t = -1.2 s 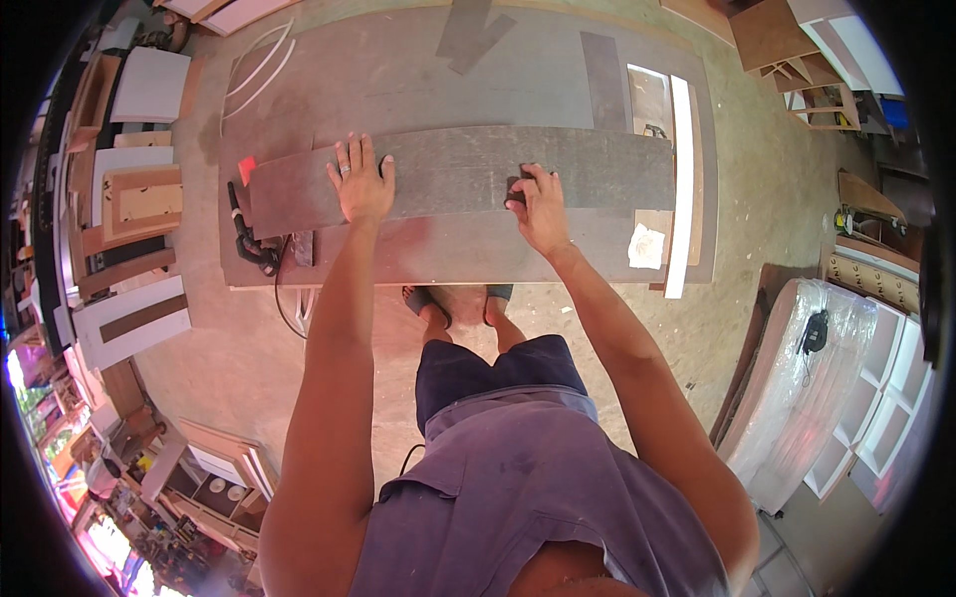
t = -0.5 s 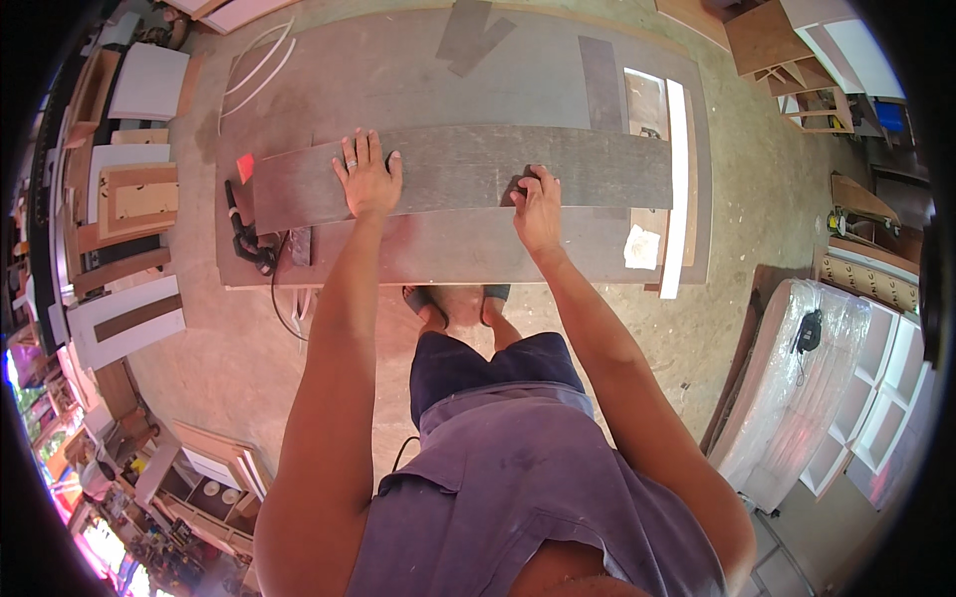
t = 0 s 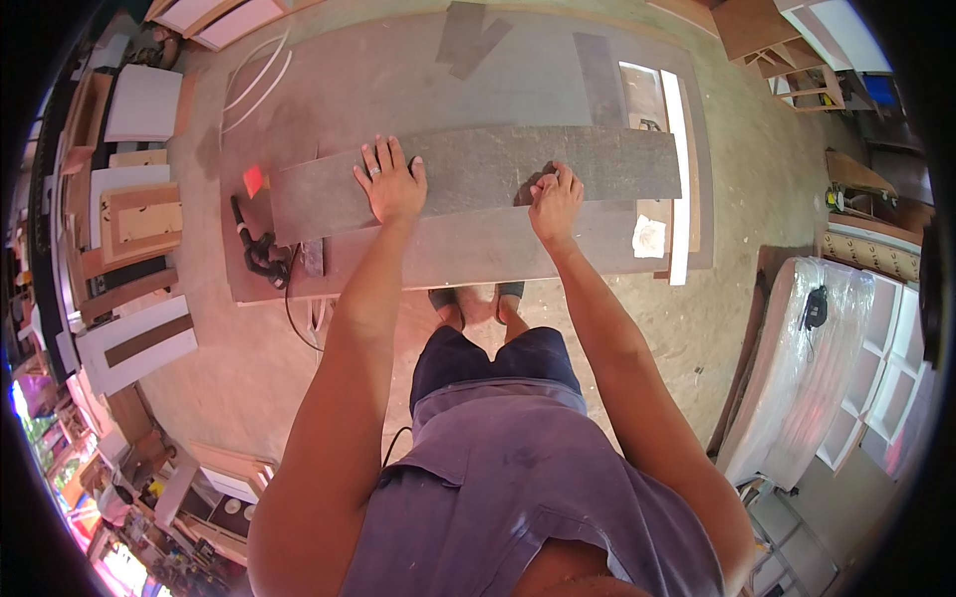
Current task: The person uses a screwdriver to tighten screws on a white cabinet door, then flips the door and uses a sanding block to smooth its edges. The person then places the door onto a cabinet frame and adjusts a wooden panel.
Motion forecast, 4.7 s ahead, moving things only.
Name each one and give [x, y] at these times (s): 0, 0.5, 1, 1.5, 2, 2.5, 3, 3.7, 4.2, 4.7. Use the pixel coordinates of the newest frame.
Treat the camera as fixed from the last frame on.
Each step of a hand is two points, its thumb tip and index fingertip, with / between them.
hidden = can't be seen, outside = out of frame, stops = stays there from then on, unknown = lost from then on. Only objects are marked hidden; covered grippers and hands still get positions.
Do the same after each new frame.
right hand: [536, 188]/[541, 186] [540, 191]/[547, 190] [538, 188]/[545, 187] [538, 185]/[548, 183] [541, 188]/[547, 186] [544, 185]/[548, 184] [544, 187]/[548, 187] [560, 320]/[560, 316] [437, 178]/[447, 141] [700, 202]/[715, 205]

